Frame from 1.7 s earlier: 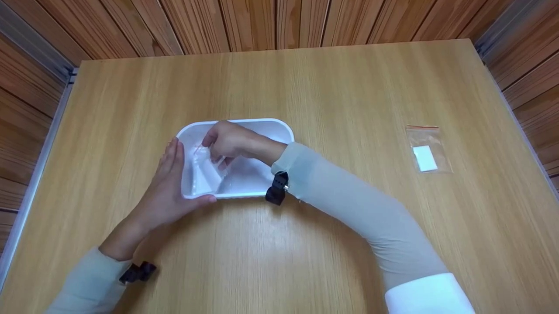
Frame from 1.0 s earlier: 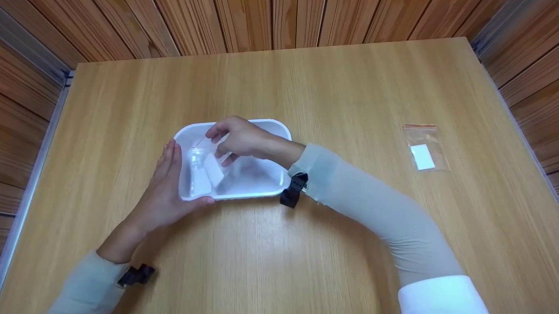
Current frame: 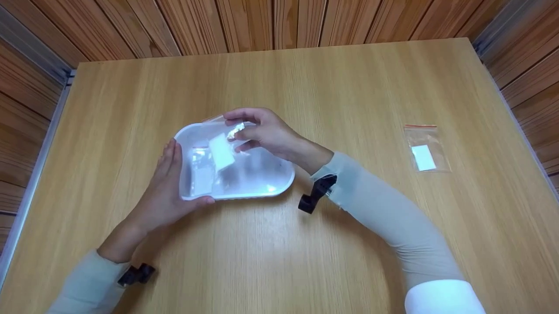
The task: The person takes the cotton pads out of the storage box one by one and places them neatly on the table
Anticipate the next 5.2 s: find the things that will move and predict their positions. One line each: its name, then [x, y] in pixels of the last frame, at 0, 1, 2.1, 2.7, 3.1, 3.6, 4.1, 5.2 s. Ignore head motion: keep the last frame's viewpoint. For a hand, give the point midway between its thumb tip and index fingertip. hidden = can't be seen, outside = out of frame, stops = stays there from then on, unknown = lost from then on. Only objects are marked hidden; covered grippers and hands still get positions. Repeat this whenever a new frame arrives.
clear zip bag with white cotton pad: [226, 141] [250, 138] [302, 131] [326, 137] [345, 139] [362, 143] [376, 143] [388, 146]
right hand: [233, 129] [256, 124] [308, 121] [334, 124] [353, 128] [370, 131] [383, 132] [395, 136]

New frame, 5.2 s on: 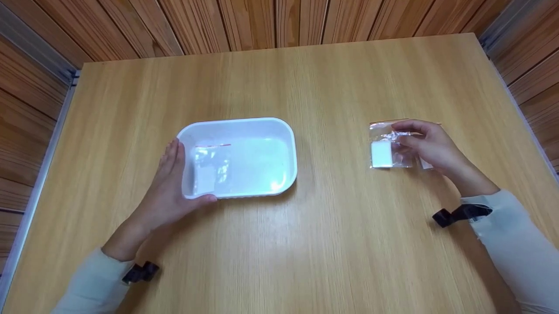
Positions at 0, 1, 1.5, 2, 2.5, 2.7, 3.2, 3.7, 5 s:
right hand: [399, 134] [404, 135] [405, 141] [410, 130] [408, 122] [403, 121] [395, 123] [382, 118] [322, 117]

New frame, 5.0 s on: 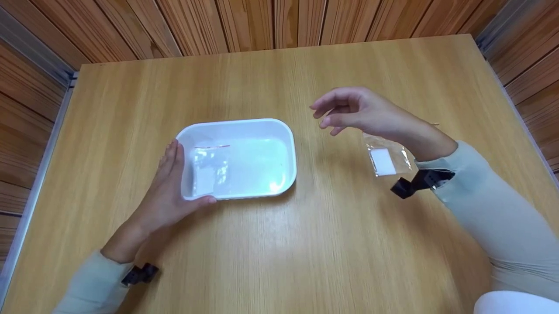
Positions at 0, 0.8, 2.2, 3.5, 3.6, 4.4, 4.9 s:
right hand: [321, 117] [285, 123] [226, 135] [223, 159] [221, 160] [230, 173] [223, 161]

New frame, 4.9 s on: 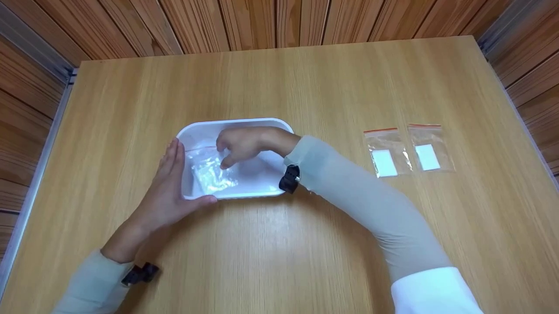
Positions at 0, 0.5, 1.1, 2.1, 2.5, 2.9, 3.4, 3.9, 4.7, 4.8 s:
clear zip bag with white cotton pad: [212, 170] [212, 168] [212, 169] [213, 170] [213, 165] [212, 164] [216, 161] [217, 159] [224, 154] [224, 154]
right hand: [224, 161] [220, 156] [215, 155] [218, 162] [213, 159] [214, 159] [215, 154] [220, 150] [225, 145] [225, 145]

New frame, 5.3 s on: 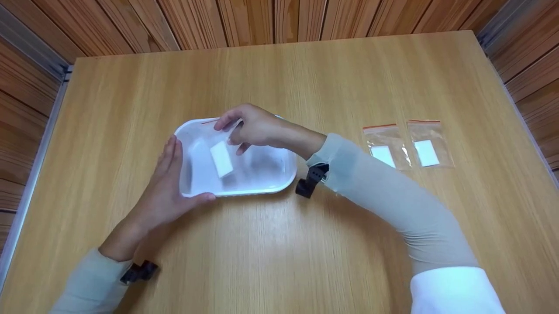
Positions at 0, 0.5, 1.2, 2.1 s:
clear zip bag with white cotton pad: [226, 148] [234, 141] [253, 132] [295, 130]
right hand: [227, 138] [238, 130] [258, 122] [300, 121]

